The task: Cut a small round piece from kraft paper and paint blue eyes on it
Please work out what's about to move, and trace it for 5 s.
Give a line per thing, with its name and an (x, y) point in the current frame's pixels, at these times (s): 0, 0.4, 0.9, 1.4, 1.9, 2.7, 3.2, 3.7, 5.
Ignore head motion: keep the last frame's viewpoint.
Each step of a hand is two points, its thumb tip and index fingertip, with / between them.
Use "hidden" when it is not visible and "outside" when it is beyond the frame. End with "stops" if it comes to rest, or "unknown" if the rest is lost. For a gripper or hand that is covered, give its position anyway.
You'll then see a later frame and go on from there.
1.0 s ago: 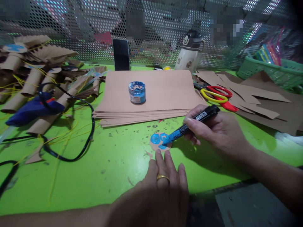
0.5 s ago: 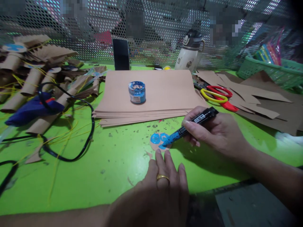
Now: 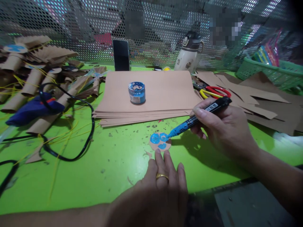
black marker with blue paint on its tip: (199, 117) (198, 122) (191, 125) (192, 124) (190, 125) (191, 126) (193, 125) (190, 126) (190, 125)
right hand: (193, 110)/(195, 116) (191, 115)/(193, 120) (184, 119)/(189, 125) (185, 118)/(189, 123) (182, 120)/(187, 126) (183, 119)/(189, 127) (188, 117)/(190, 122) (184, 120)/(188, 127) (184, 118)/(189, 124)

